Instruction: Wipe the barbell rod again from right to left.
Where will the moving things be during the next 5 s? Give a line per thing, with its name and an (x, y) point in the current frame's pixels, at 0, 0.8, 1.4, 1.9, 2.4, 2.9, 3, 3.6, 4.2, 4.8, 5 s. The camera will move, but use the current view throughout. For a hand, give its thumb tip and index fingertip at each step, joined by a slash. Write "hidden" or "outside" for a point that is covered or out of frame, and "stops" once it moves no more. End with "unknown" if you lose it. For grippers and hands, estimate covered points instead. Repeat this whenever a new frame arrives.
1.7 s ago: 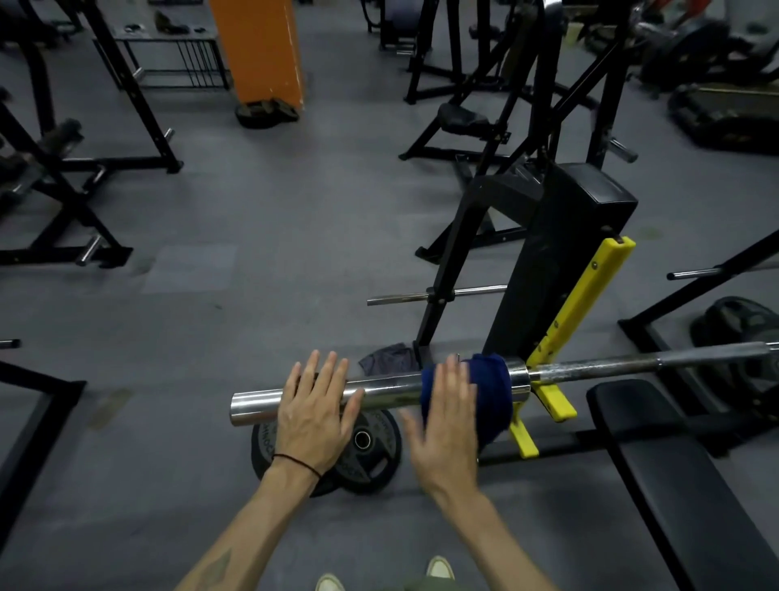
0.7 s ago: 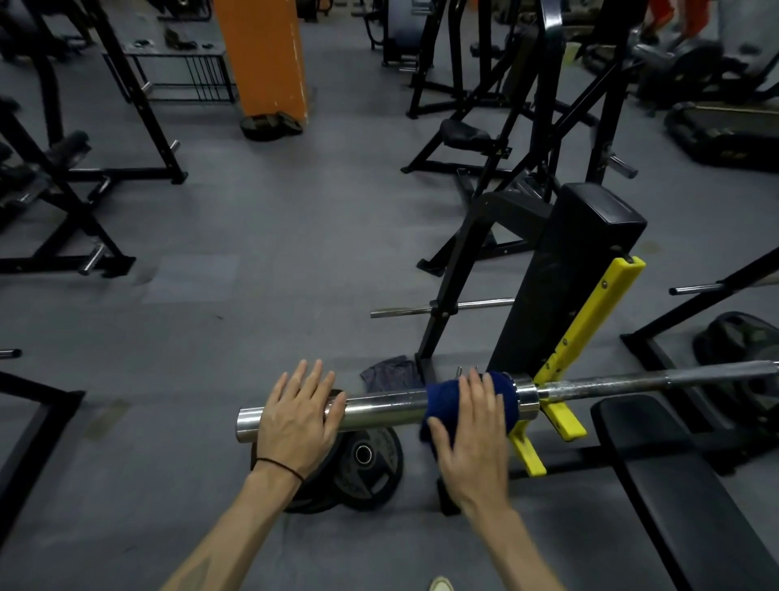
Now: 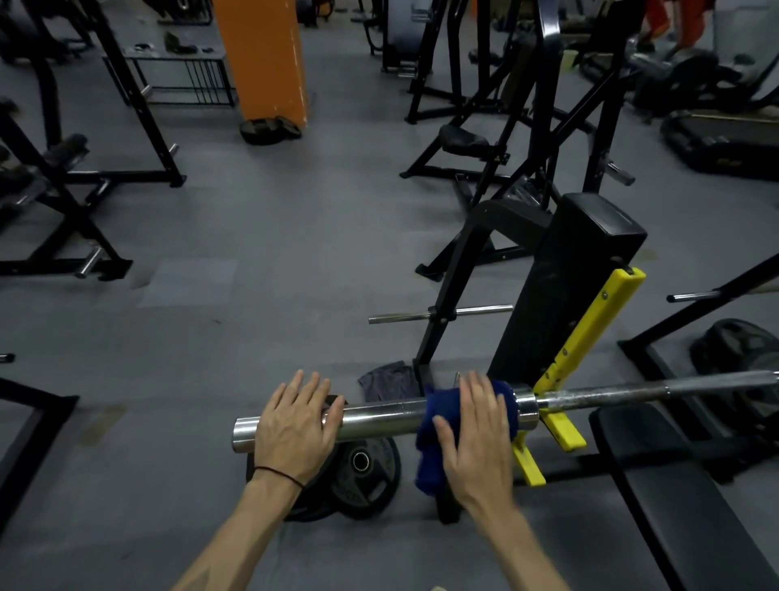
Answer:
blue cleaning cloth: (460, 424) (459, 422) (451, 415) (422, 416) (459, 409) (454, 420) (423, 422) (439, 415) (421, 420) (380, 416) (459, 433)
left hand: (337, 400)/(320, 392) (329, 401)/(312, 379) (326, 392)/(309, 370) (306, 410)/(293, 380) (306, 401)/(295, 377) (293, 414)/(280, 378) (286, 414)/(273, 378) (283, 419)/(269, 382) (286, 407)/(266, 382) (283, 404)/(269, 385) (280, 392)/(275, 371)
right hand: (441, 410)/(467, 376) (442, 408)/(468, 377) (381, 421)/(400, 380) (411, 414)/(429, 374) (425, 406)/(458, 376) (369, 417)/(407, 380) (357, 437)/(383, 389) (435, 411)/(463, 380) (334, 448)/(367, 397) (380, 437)/(402, 388) (380, 418)/(420, 384)

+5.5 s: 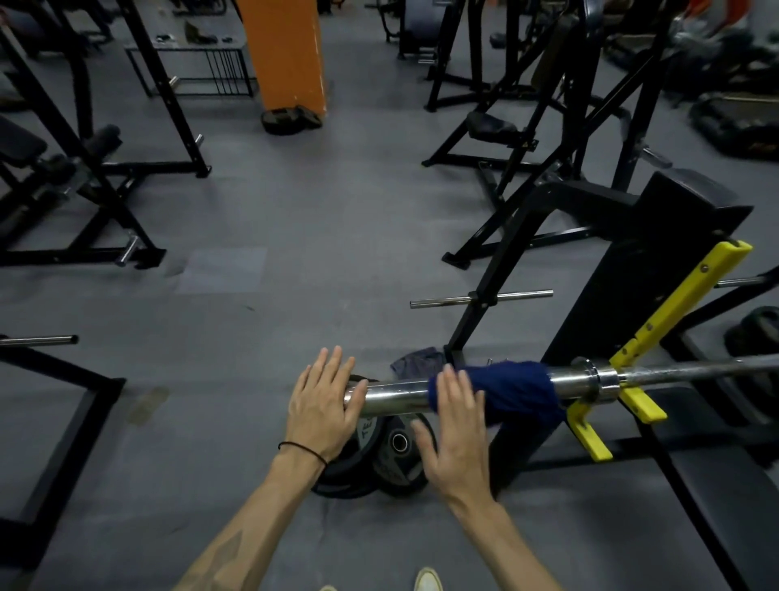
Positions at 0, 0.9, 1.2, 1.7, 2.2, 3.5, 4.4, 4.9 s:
blue cleaning cloth: (500, 390) (437, 389) (458, 401) (416, 397) (446, 400) (444, 399) (433, 400) (385, 400)
left hand: (362, 380)/(350, 363) (355, 384)/(350, 364) (351, 367)/(350, 372) (346, 381)/(342, 361) (343, 378)/(342, 356) (327, 385)/(315, 354) (336, 390)/(338, 380) (325, 369)/(330, 387)
right hand: (420, 412)/(445, 372) (436, 415)/(439, 387) (375, 402)/(399, 368) (382, 424)/(397, 378) (440, 402)/(462, 367) (373, 403)/(407, 368) (340, 419)/(375, 377) (325, 436)/(342, 385)

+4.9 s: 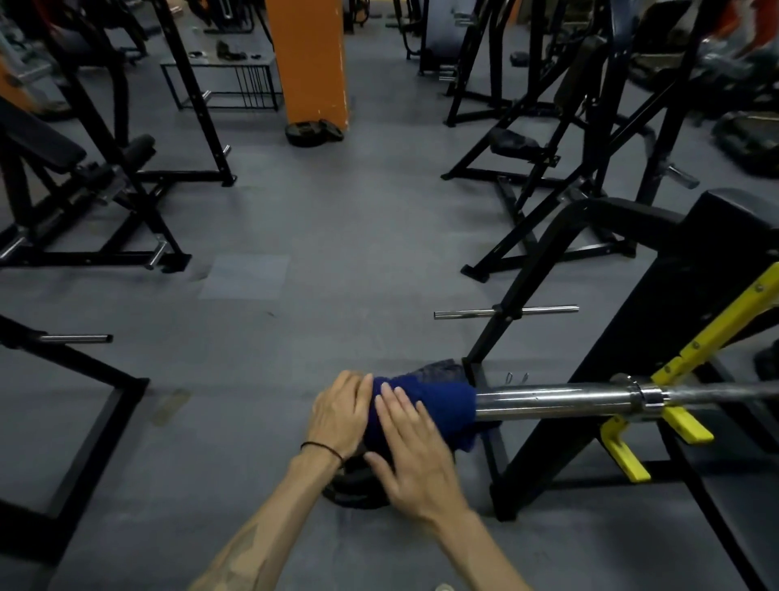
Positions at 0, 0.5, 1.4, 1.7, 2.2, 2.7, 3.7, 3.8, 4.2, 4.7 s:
blue cleaning cloth: (428, 409) (420, 416) (419, 414) (430, 417) (429, 414) (492, 406) (448, 408) (445, 411) (429, 410) (491, 412)
left hand: (368, 376)/(371, 394) (358, 407)/(349, 384) (377, 378)/(380, 432) (345, 384)/(350, 408) (351, 396)/(357, 419) (369, 395)/(375, 403) (363, 401)/(353, 371) (363, 400)/(352, 368) (388, 407)/(377, 378) (385, 403)/(374, 372)
right hand: (370, 442)/(385, 392) (416, 433)/(431, 389) (402, 430)/(413, 384) (363, 437)/(381, 389) (433, 413)/(451, 375) (450, 411)/(478, 381) (393, 435)/(405, 388) (450, 418)/(465, 378) (428, 433)/(431, 389) (464, 417)/(485, 381)

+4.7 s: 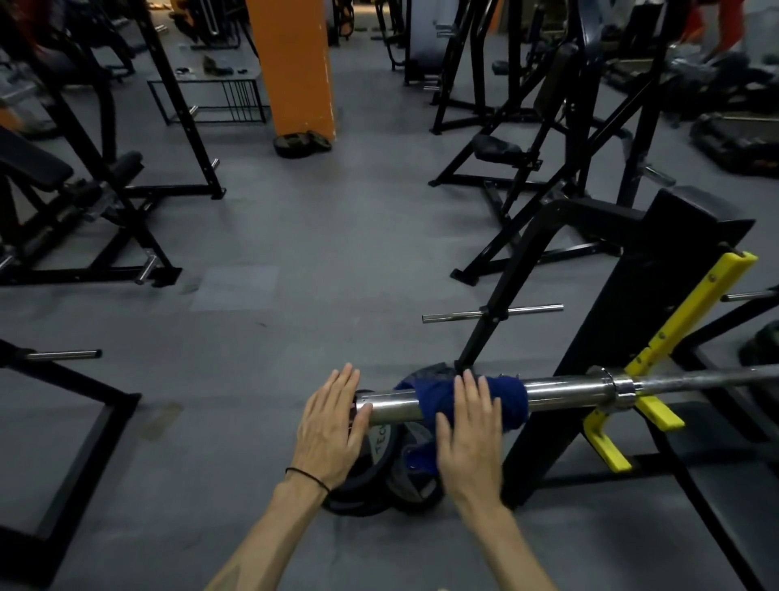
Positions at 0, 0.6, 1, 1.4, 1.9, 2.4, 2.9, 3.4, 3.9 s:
blue cleaning cloth: (469, 407) (433, 399) (535, 398) (530, 400) (540, 401) (540, 394) (621, 309) (687, 210) (652, 248)
left hand: (366, 402)/(356, 373) (372, 403)/(363, 375) (381, 405)/(373, 373) (434, 397)/(425, 361) (503, 381)/(482, 361) (524, 349)/(501, 327) (586, 257)/(557, 227) (635, 172)/(600, 143) (644, 188)/(606, 162)
right hand: (444, 412)/(463, 377) (383, 439)/(389, 391) (514, 411)/(529, 374) (503, 411)/(526, 372) (511, 403)/(512, 373) (562, 352)/(547, 352) (664, 222)/(648, 228) outside/(773, 109) (747, 202)/(745, 220)

